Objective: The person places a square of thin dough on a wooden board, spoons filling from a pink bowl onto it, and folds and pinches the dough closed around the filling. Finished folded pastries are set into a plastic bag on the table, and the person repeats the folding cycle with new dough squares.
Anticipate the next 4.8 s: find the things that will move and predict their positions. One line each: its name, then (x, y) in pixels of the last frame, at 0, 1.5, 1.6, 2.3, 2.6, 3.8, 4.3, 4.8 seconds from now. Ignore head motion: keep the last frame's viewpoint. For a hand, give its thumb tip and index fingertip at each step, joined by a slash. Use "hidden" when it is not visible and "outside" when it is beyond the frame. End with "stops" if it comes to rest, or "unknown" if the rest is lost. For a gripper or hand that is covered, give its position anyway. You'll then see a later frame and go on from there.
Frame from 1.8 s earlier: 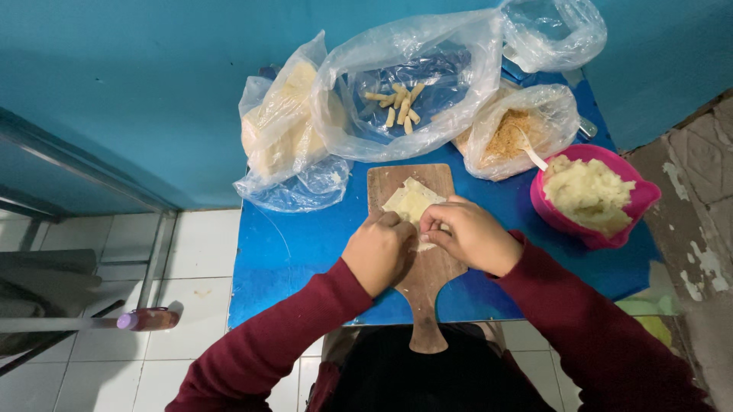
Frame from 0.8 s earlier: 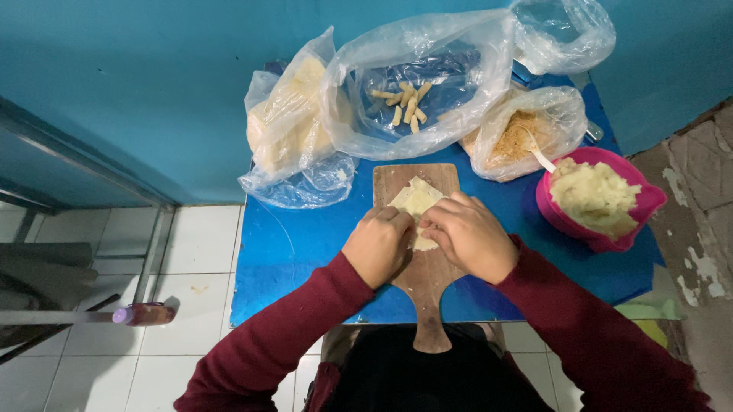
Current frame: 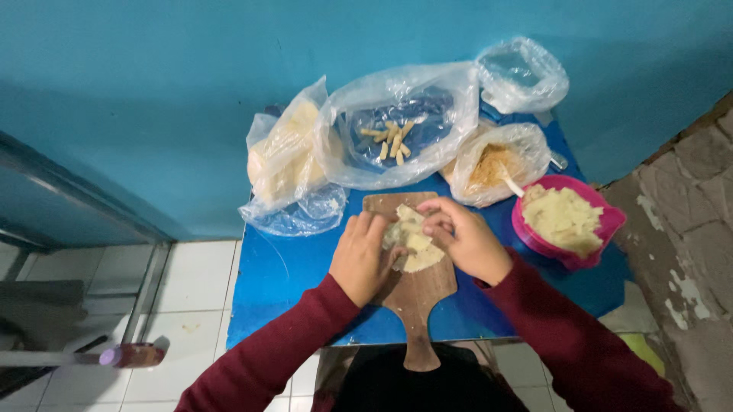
white plastic spoon: (511, 183) (523, 161) (516, 162) (508, 192) (447, 240) (515, 181) stops
left hand: (400, 250)/(394, 224) (398, 262)/(384, 252) (395, 259)/(384, 251) (405, 260)/(395, 245) (400, 258)/(396, 242) (417, 257)/(417, 239) (420, 258)/(420, 239) (419, 263)/(423, 254)
right hand: (425, 231)/(421, 212) (554, 151)/(542, 152) (541, 154)/(529, 153) (549, 187)/(532, 190) (480, 235)/(466, 234) (445, 249)/(451, 241) (442, 247)/(444, 232) (442, 269)/(435, 257)

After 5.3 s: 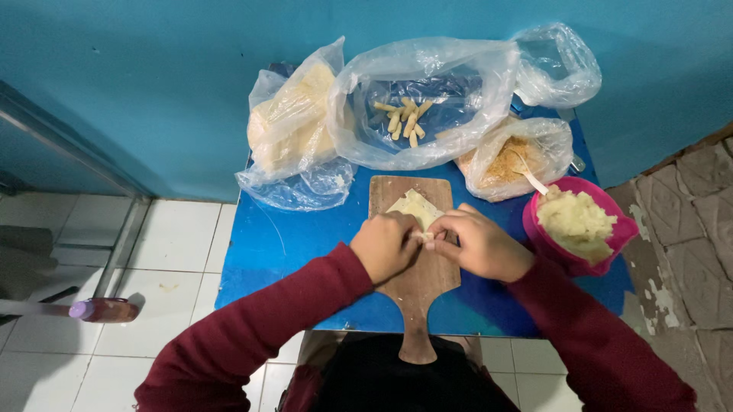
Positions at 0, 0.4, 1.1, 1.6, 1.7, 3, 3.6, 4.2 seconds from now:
white plastic spoon: (530, 177) (530, 177) (530, 177) (530, 177) (530, 177) (530, 177) (529, 182) (528, 160)
thin pale dough square: (417, 217) (414, 214) (414, 211) (414, 208) (414, 207) (422, 199) (404, 114) hidden
left hand: (420, 237)/(416, 233) (412, 240)/(413, 235) (408, 233)/(410, 230) (409, 228)/(406, 226) (411, 226)/(407, 223) (416, 220)/(399, 193) (419, 134)/(400, 100) (397, 233)/(384, 213)
right hand: (432, 249)/(435, 237) (428, 239)/(430, 233) (427, 232)/(426, 227) (424, 225)/(424, 223) (424, 226)/(423, 223) (443, 201)/(436, 184) (520, 187)/(550, 156) (546, 158)/(536, 155)

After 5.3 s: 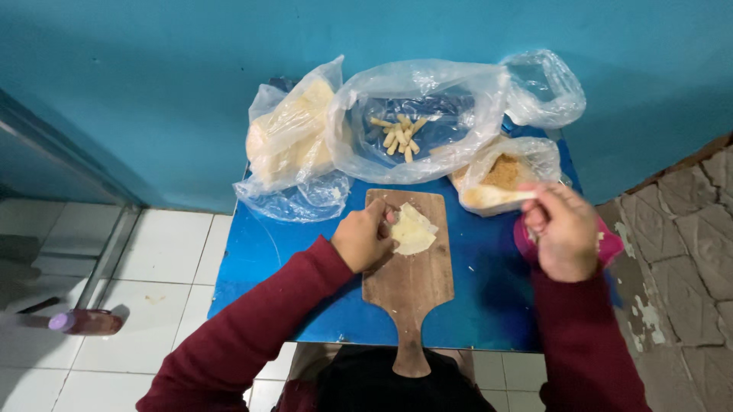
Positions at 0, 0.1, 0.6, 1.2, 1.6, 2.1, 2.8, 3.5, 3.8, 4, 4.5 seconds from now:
white plastic spoon: (502, 197) (469, 212) (425, 249) (475, 218) (514, 194) stops
left hand: (394, 243)/(385, 220) (393, 241)/(387, 219) (393, 236)/(394, 212) (407, 229)/(402, 212) (405, 243)/(414, 208) (404, 242)/(405, 238) (401, 234)/(398, 230) (399, 239)/(398, 230) (396, 236)/(400, 229) (404, 236)/(399, 230) (403, 237)/(400, 230)
right hand: (543, 190)/(529, 188) (510, 202)/(495, 202) (450, 268)/(433, 262) (483, 207)/(485, 195) (430, 241)/(438, 239) (425, 244)/(421, 234) (418, 239)/(421, 236) (410, 244)/(414, 229) (412, 244)/(414, 228) (409, 238)/(415, 228) (419, 241)/(420, 229)

